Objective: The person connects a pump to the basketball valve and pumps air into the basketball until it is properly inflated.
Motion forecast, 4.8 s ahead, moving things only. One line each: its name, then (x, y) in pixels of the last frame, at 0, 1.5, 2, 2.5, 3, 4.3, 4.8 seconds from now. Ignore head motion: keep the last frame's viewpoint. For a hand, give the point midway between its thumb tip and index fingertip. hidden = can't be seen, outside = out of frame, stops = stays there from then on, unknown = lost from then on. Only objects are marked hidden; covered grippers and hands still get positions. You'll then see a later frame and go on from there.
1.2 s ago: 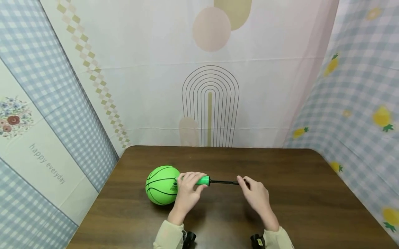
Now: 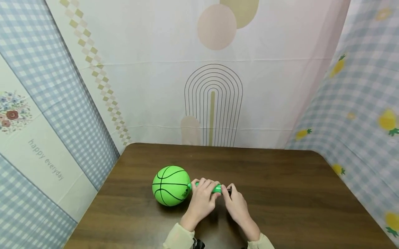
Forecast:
green basketball: (171, 186) (169, 185) (172, 186) (162, 184) (166, 185) (164, 184) (169, 186)
green hand pump with black handle: (210, 187) (206, 185) (210, 187) (195, 180) (202, 183) (199, 181) (207, 186)
left hand: (222, 188) (219, 185) (223, 188) (207, 180) (216, 184) (212, 183) (221, 186)
right hand: (225, 189) (226, 187) (226, 190) (241, 185) (229, 185) (246, 184) (228, 186)

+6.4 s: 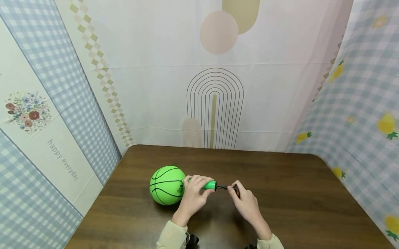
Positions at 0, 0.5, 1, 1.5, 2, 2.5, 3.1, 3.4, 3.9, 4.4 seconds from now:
green basketball: (168, 185) (169, 183) (174, 183) (175, 181) (168, 181) (171, 181) (178, 180) (179, 180) (178, 178) (170, 177)
green hand pump with black handle: (204, 184) (201, 179) (211, 183) (211, 182) (197, 176) (202, 177) (214, 182) (215, 183) (213, 180) (199, 173)
left hand: (216, 185) (214, 179) (221, 183) (223, 183) (209, 177) (215, 178) (225, 182) (228, 184) (224, 181) (211, 174)
right hand: (231, 188) (242, 182) (223, 185) (226, 186) (239, 183) (238, 183) (225, 188) (229, 188) (232, 188) (242, 182)

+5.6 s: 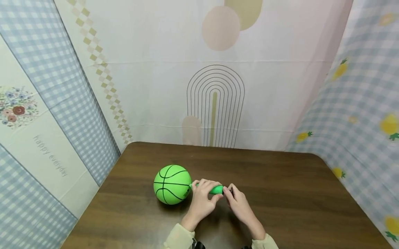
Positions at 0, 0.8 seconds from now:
green basketball: (173, 185) (163, 182)
green hand pump with black handle: (211, 189) (195, 179)
left hand: (224, 190) (208, 181)
right hand: (226, 191) (238, 189)

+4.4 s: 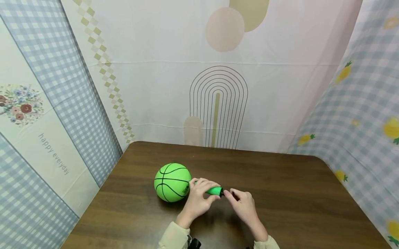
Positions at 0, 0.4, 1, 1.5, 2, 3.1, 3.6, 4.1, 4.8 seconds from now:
green basketball: (173, 183) (164, 185) (159, 184) (163, 186) (169, 184) (177, 178) (173, 181) (169, 184) (168, 182)
green hand pump with black handle: (209, 190) (199, 188) (192, 183) (200, 188) (207, 186) (215, 185) (212, 187) (207, 193) (208, 191)
left hand: (222, 192) (211, 192) (206, 186) (213, 190) (218, 186) (198, 182) (193, 182) (188, 186) (188, 184)
right hand: (230, 197) (232, 200) (239, 196) (226, 192) (218, 187) (220, 184) (217, 187) (213, 192) (214, 191)

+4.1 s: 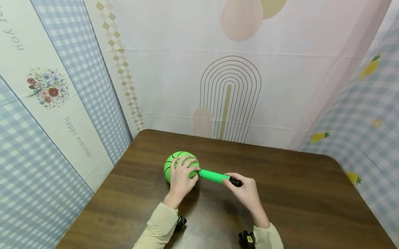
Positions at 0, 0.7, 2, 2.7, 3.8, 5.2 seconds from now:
green basketball: (181, 169) (181, 168) (188, 167) (188, 168) (187, 165) (201, 172)
green hand pump with black handle: (219, 178) (220, 176) (229, 177) (245, 176) (246, 193) (251, 189)
left hand: (200, 172) (200, 170) (207, 170) (206, 171) (204, 166) (221, 163)
right hand: (225, 178) (226, 177) (236, 176) (253, 175) (254, 198) (260, 191)

